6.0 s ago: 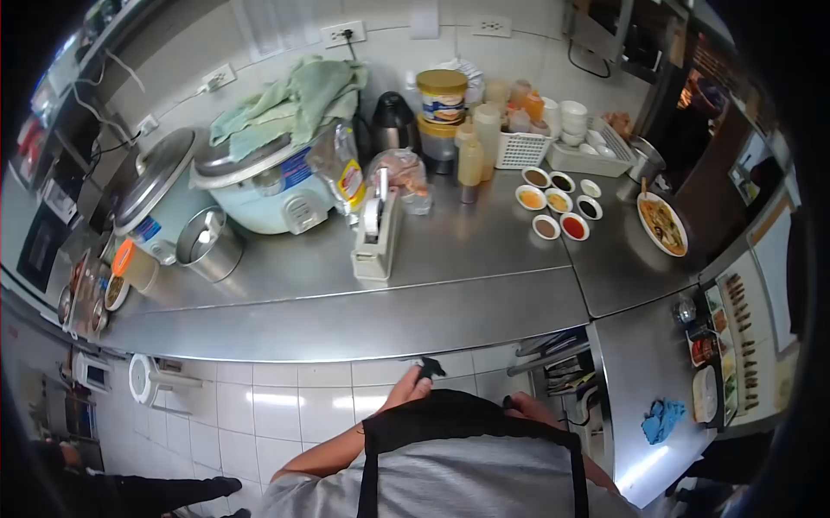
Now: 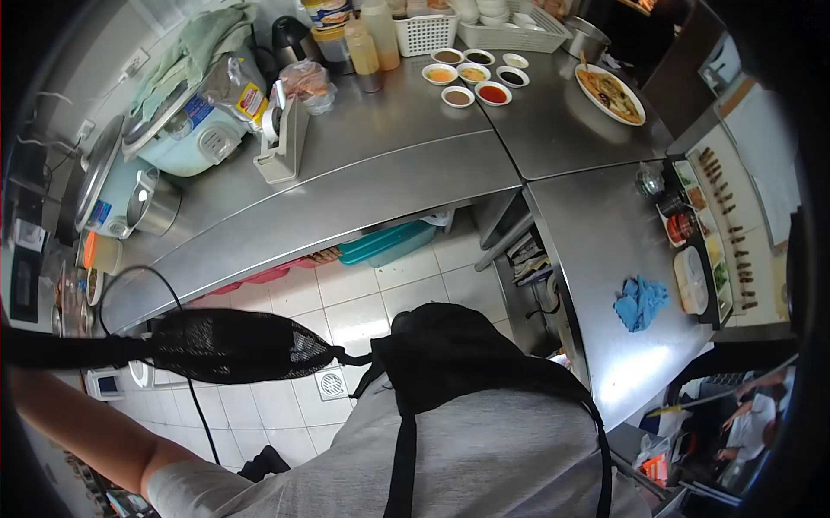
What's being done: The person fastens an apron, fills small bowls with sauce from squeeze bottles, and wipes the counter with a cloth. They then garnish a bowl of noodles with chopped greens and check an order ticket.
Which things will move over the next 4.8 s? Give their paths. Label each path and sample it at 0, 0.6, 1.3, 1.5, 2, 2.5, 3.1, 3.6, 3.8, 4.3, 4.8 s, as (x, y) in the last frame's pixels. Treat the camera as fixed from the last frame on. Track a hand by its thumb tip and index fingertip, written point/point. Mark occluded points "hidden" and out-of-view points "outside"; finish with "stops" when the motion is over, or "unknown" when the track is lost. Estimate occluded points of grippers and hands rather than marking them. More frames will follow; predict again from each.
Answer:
black mesh waist pouch with strap: (233, 346) (321, 413) (307, 383) (279, 384) (231, 347) (270, 311) (343, 318) (377, 311) (388, 310) (349, 312) (341, 380)
right hand: (547, 374)/(547, 365) (545, 369)/(547, 360) (544, 367)/(546, 358) (536, 353)/(536, 343) (376, 293)/(355, 262) (225, 258)/(234, 254) (288, 259)/(280, 247) (444, 279)/(438, 252) (459, 318)/(459, 291) (550, 381)/(551, 366) (540, 430)/(540, 420)

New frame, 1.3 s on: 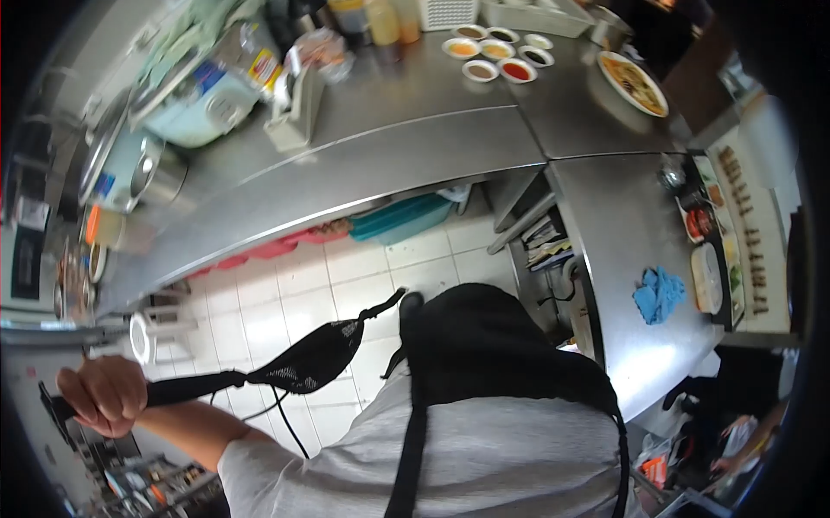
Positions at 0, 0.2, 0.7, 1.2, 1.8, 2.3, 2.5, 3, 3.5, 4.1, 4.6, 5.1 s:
black mesh waist pouch with strap: (311, 359) (280, 359) (220, 308) (272, 269) (356, 287) (395, 279) (411, 275) (363, 279) (349, 358) (336, 419) (379, 367) (444, 250)
left hand: (76, 422)/(92, 410) (60, 391)/(79, 384) (36, 274)/(56, 251) (87, 206)/(125, 146) (339, 258)/(342, 238) (349, 225)/(340, 223) (335, 206)/(337, 202) (318, 255)/(315, 256) (321, 382)/(322, 370) (341, 417)/(336, 420) (361, 301)/(367, 324) (468, 272)/(455, 303)
right hand: (557, 356)/(559, 346) (551, 340)/(551, 330) (394, 260)/(372, 226) (225, 211)/(237, 209) (297, 214)/(289, 202) (467, 251)/(460, 223) (476, 297)/(477, 269) (564, 370)/(566, 354) (550, 421)/(550, 411) (528, 473)/(526, 469) (548, 474)/(548, 475) (587, 467)/(588, 467)

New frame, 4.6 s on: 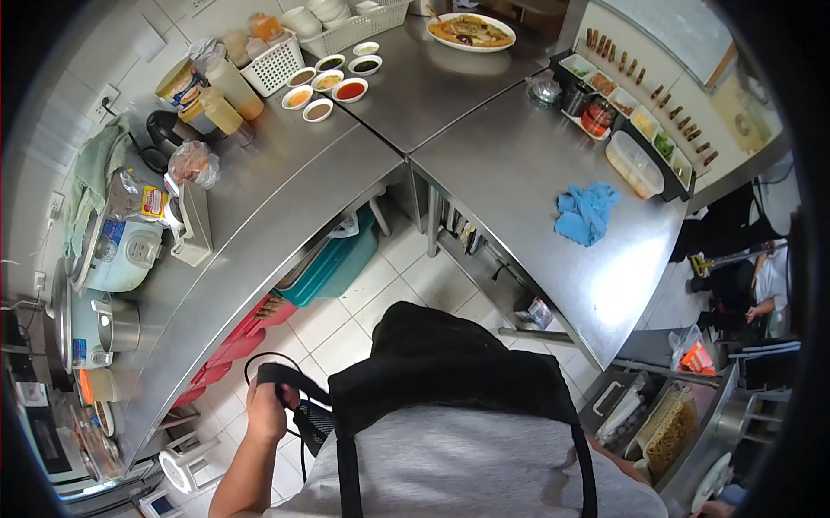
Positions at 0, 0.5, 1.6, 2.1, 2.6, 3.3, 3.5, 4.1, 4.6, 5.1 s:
black mesh waist pouch with strap: (309, 414) (296, 303) hidden hidden hidden hidden hidden hidden hidden hidden
blue cloth: (586, 212) (586, 212) (586, 212) (586, 212) (586, 212) (586, 212) (586, 212) (588, 206) (539, 147) (503, 130)
left hand: (269, 368)/(283, 384) (321, 311)/(330, 340) (359, 203)/(368, 210) (356, 222)/(368, 218) (344, 219)/(359, 214) (335, 246)/(356, 233) (312, 250)/(328, 246) (331, 175)/(331, 168) (331, 163)/(329, 163) (325, 164)/(325, 165)
right hand: (565, 435)/(567, 435) (589, 416)/(591, 415) (502, 275)/(491, 282) (401, 236)/(393, 249) (383, 234)/(375, 245) (359, 252)/(370, 254) (370, 247)/(377, 241) (572, 193)/(599, 187) (520, 158)/(538, 141) (485, 142)/(501, 122)

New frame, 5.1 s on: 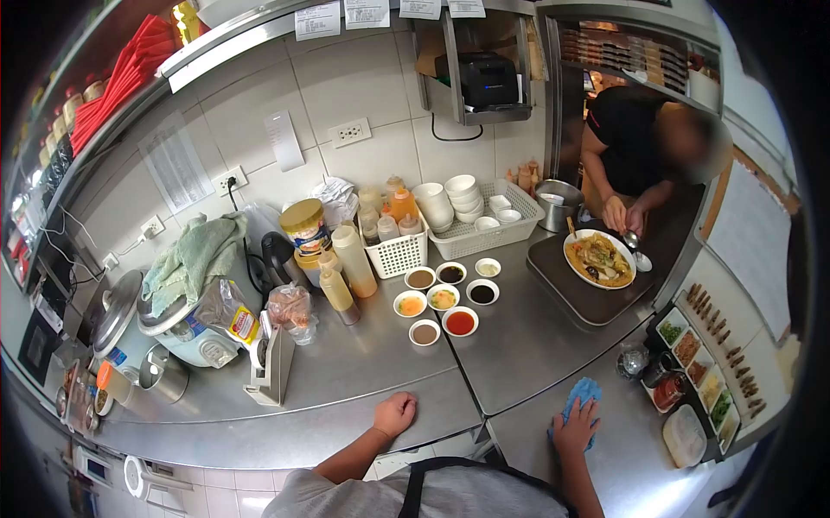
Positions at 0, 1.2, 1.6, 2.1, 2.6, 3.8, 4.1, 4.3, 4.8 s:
blue cloth: (580, 404) hidden (572, 400) (572, 401) (564, 421) stops
wooden clothespin: (571, 227) (571, 227) (571, 227) (571, 227) (571, 227) (703, 357) (730, 355) hidden hidden

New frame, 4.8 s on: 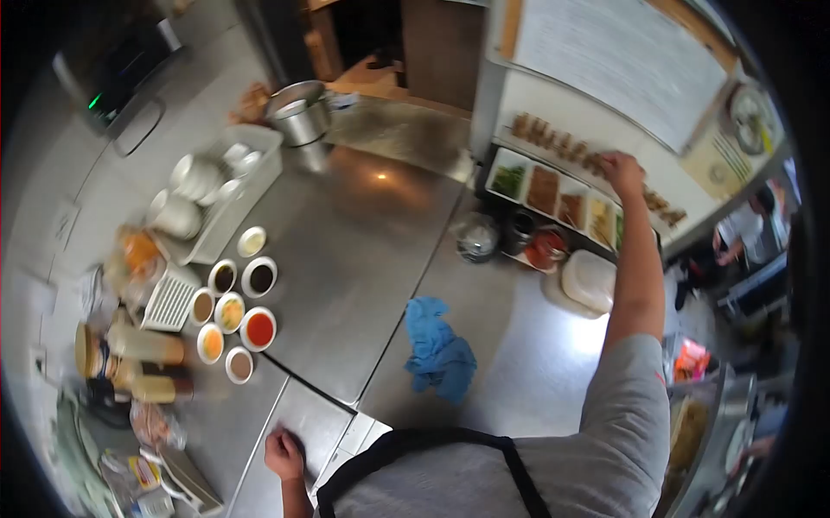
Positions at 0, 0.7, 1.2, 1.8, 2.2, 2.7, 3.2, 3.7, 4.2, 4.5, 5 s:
small white bowl: hidden hidden (210, 206) (225, 197) (219, 196) (277, 288) (298, 300) stops
large translucent squeeze bottle of pale orange sauce: (147, 346) (147, 346) (147, 346) (146, 342) (146, 343) (128, 340) (168, 325) (336, 285) (375, 267) (370, 259) (371, 256)
left hand: (283, 435)/(283, 434) (252, 425)/(253, 424) (164, 407)/(152, 406) (126, 335)/(105, 339) (123, 331)/(106, 339) (108, 331)/(90, 340) (135, 345)/(111, 329) (220, 345)/(211, 330) (204, 395)/(203, 390) (207, 406)/(207, 402) (208, 406)/(208, 402)
right hand: (604, 162)/(606, 157) (488, 104)/(490, 94) (218, 203)/(223, 195) (233, 208)/(235, 195) (218, 193)/(220, 190) (286, 288)/(284, 286) (233, 352)/(197, 303) (330, 319)/(296, 275) (363, 289)/(323, 266) (351, 276)/(317, 264) (353, 272)/(318, 262)

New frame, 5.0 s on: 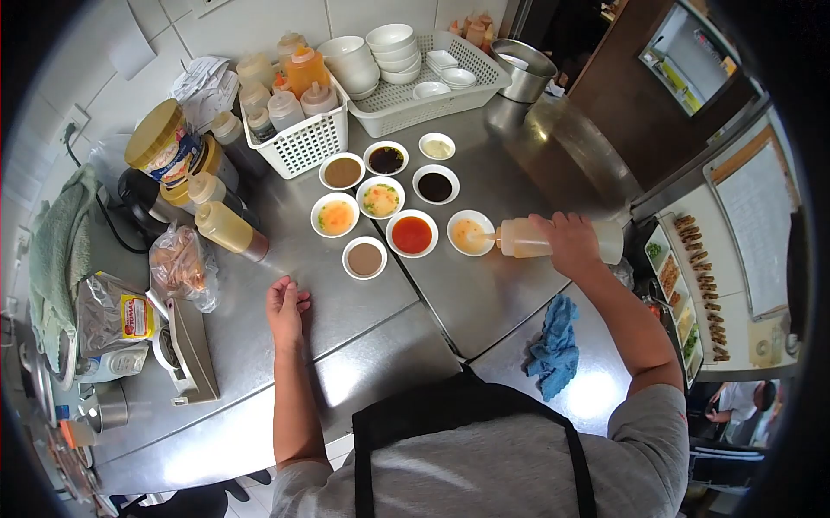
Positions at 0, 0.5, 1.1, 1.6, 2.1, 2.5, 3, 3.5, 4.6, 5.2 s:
large translucent squeeze bottle of pale orange sauce: (558, 240) (559, 240) (553, 246) (499, 259) (293, 161) (260, 166) stops
left hand: (291, 283)/(290, 279) (292, 285)/(291, 280) (302, 266)/(300, 260) (517, 300)/(503, 239) (295, 167)/(239, 143) (270, 155)/(222, 147) (262, 151)/(222, 152) (258, 153)/(230, 144) (267, 167)/(211, 171) (280, 236)/(223, 231)
right hand: (560, 247)/(537, 217) (561, 246)/(541, 219) (554, 260)/(548, 222) (511, 300)/(542, 234) (654, 253)/(655, 254) (650, 257)/(651, 263) (652, 248)/(654, 251) (659, 243)/(657, 244) (664, 244)/(664, 244) (511, 215)/(505, 212)

